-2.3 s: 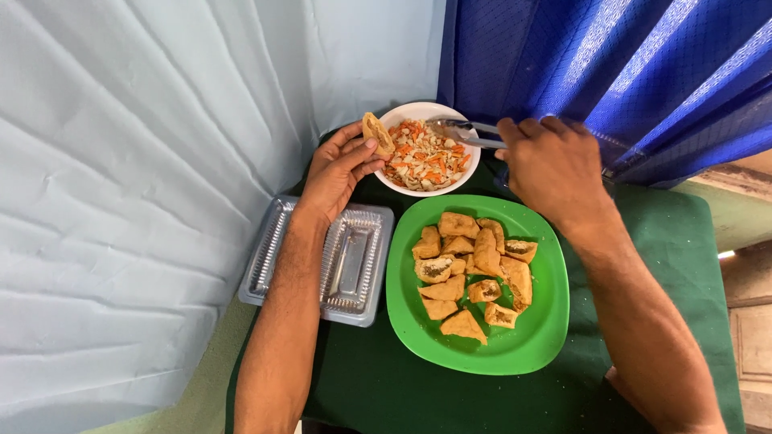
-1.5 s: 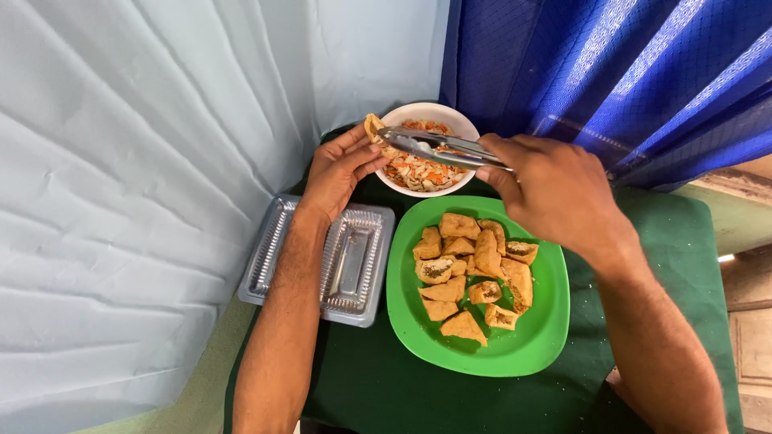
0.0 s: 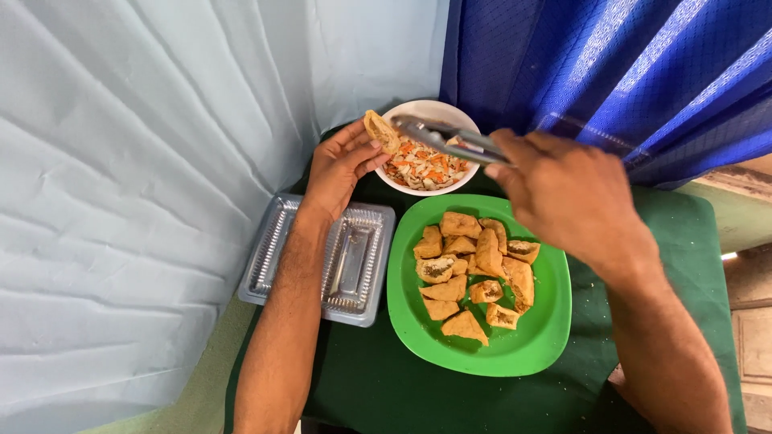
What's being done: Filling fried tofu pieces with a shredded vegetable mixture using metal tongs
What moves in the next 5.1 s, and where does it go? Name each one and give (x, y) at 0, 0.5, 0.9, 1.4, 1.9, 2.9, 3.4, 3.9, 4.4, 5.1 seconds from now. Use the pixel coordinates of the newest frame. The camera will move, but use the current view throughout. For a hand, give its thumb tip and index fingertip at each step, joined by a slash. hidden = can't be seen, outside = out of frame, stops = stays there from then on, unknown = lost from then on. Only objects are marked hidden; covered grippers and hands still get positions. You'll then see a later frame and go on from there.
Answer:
metal tongs: (452, 140) (469, 142) (457, 149) (466, 134) (457, 142) (431, 154) (433, 155) (449, 150) (462, 157) (465, 143)
left hand: (380, 145)/(376, 117) (378, 140)/(373, 119) (379, 140)/(374, 120) (385, 150)/(375, 115) (385, 150)/(375, 116) (388, 158)/(378, 117) (391, 162)/(380, 118) (383, 141)/(373, 114) stops
right hand: (498, 169)/(498, 139) (503, 160)/(497, 132) (487, 162)/(480, 139) (502, 159)/(503, 126) (490, 172)/(495, 131) (464, 177)/(471, 168) (476, 183)/(471, 172) (484, 171)/(490, 142) (498, 180)/(495, 144) (509, 164)/(508, 132)

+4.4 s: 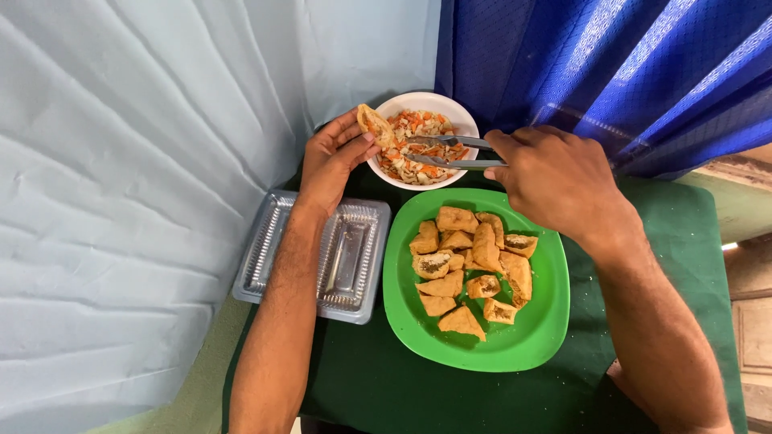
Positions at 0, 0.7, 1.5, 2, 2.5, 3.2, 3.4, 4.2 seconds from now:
metal tongs: (458, 152) (461, 137) (449, 126) (430, 147) (432, 138) (431, 139) (430, 150) (471, 138)
right hand: (494, 175)/(491, 138) (506, 158)/(505, 125) (491, 154)/(494, 120) (459, 171)/(467, 149) (461, 166)/(472, 149) (464, 165)/(475, 147) (459, 173)/(468, 155) (503, 161)/(508, 127)

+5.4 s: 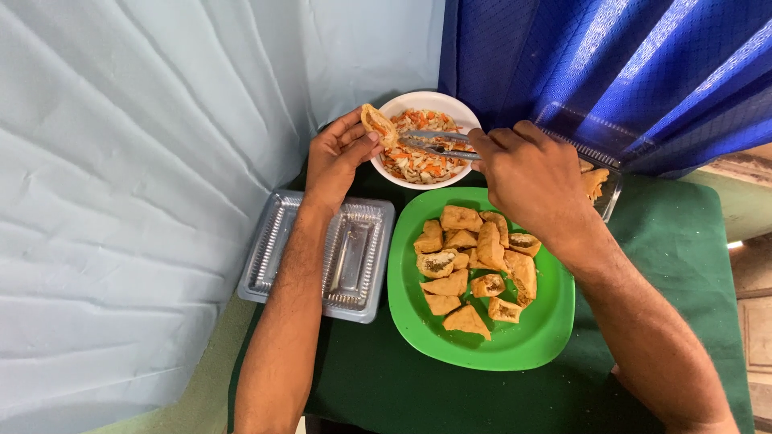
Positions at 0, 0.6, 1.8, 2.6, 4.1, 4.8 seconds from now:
metal tongs: (446, 145) (443, 144) (449, 131) (427, 141) stops
right hand: (477, 159)/(478, 143) (473, 159)/(471, 141) (477, 152)/(484, 128) (454, 169)/(464, 148) (463, 167)/(468, 135) (464, 175)/(469, 140)

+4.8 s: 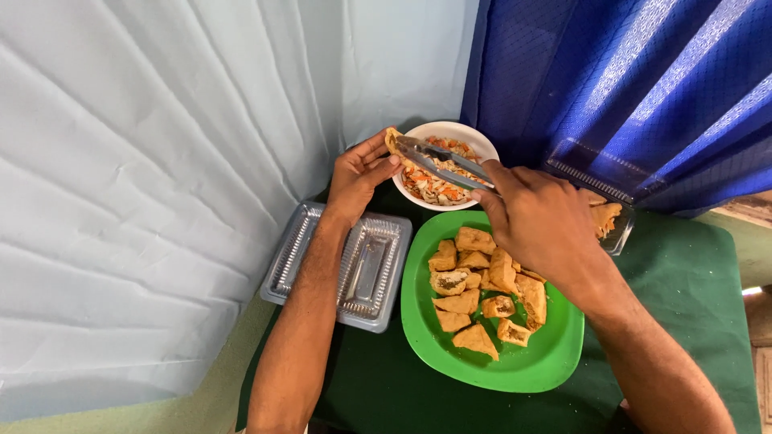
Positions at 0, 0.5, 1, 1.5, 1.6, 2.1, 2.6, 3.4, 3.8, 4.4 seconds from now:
metal tongs: (449, 166) (441, 169) (442, 168) (489, 165) (477, 182) (467, 169) (480, 157) (477, 155) (454, 165) (446, 166)
right hand: (480, 198)/(486, 167) (470, 196)/(477, 168) (467, 197)/(476, 173) (520, 189)/(531, 169) (507, 202)/(506, 175) (494, 188)/(499, 168) (501, 180)/(512, 153) (501, 179)/(507, 155) (483, 188)/(486, 164) (473, 193)/(479, 164)

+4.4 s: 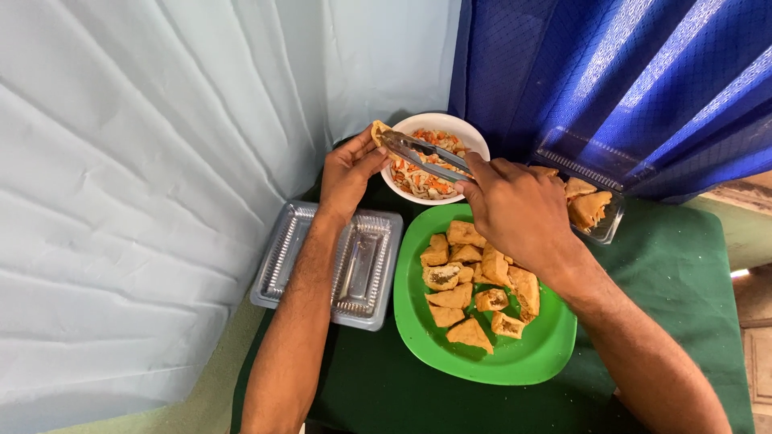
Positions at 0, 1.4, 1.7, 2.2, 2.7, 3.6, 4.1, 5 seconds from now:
metal tongs: (434, 159) (465, 135) (480, 157) (475, 153) (472, 141) (432, 160) stops
right hand: (463, 186)/(468, 156) (504, 167)/(505, 136) (514, 176)/(514, 144) (504, 170)/(505, 148) (507, 165)/(508, 137) (460, 186)/(469, 161) (453, 187)/(467, 168) (461, 185)/(467, 160)

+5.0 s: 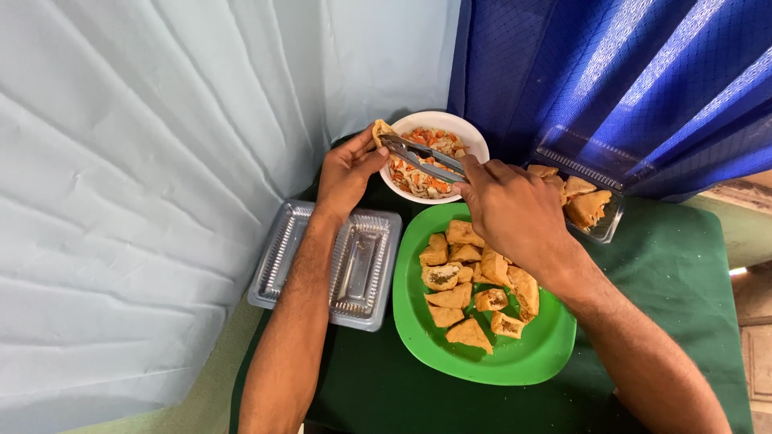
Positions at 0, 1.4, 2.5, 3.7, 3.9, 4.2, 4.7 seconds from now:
metal tongs: (431, 160) (473, 132) (470, 142) (443, 164) (446, 163) (443, 158) (437, 159)
right hand: (461, 185)/(466, 159) (503, 158)/(510, 125) (507, 166)/(511, 138) (470, 188)/(479, 166) (475, 190)/(484, 166) (477, 186)/(483, 159) (465, 184)/(473, 161)

